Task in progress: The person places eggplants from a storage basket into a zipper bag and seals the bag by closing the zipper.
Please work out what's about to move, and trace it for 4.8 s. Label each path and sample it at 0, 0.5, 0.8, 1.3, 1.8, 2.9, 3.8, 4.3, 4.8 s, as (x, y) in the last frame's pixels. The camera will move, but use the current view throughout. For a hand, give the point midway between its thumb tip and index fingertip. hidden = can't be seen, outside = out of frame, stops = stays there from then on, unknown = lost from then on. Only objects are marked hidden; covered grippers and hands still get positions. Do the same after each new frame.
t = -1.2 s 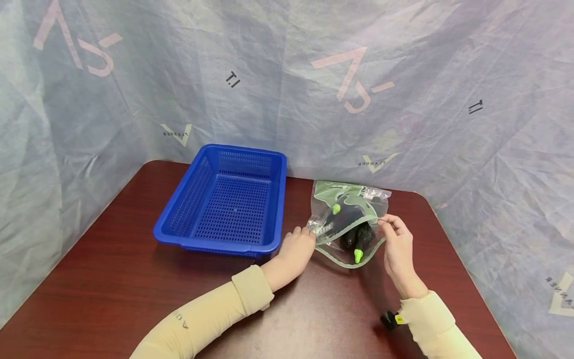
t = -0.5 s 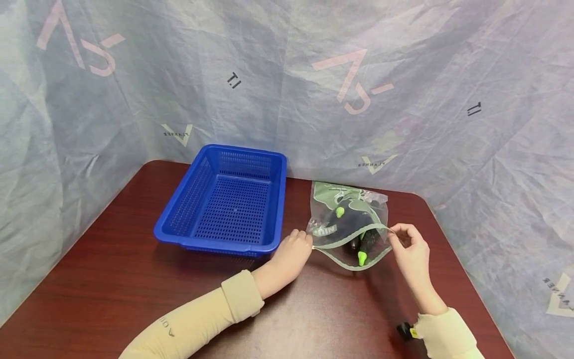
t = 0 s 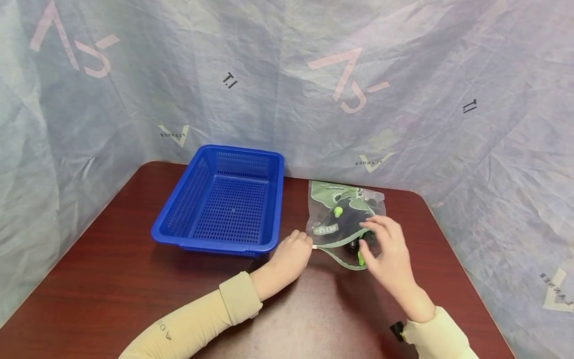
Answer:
left hand: (307, 247) (310, 248) (310, 248) (308, 246) (303, 247) (315, 244) (327, 247) stops
right hand: (364, 233) (319, 249) (317, 247) (320, 247) (328, 246) (338, 245) (340, 248) (349, 249) (355, 250)

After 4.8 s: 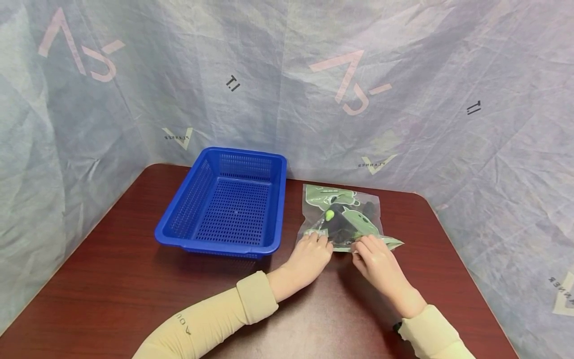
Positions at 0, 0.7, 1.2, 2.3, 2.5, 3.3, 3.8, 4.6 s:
right hand: (357, 252) (367, 253) (369, 253) (376, 253) (374, 250) (375, 251) (381, 253) (380, 258)

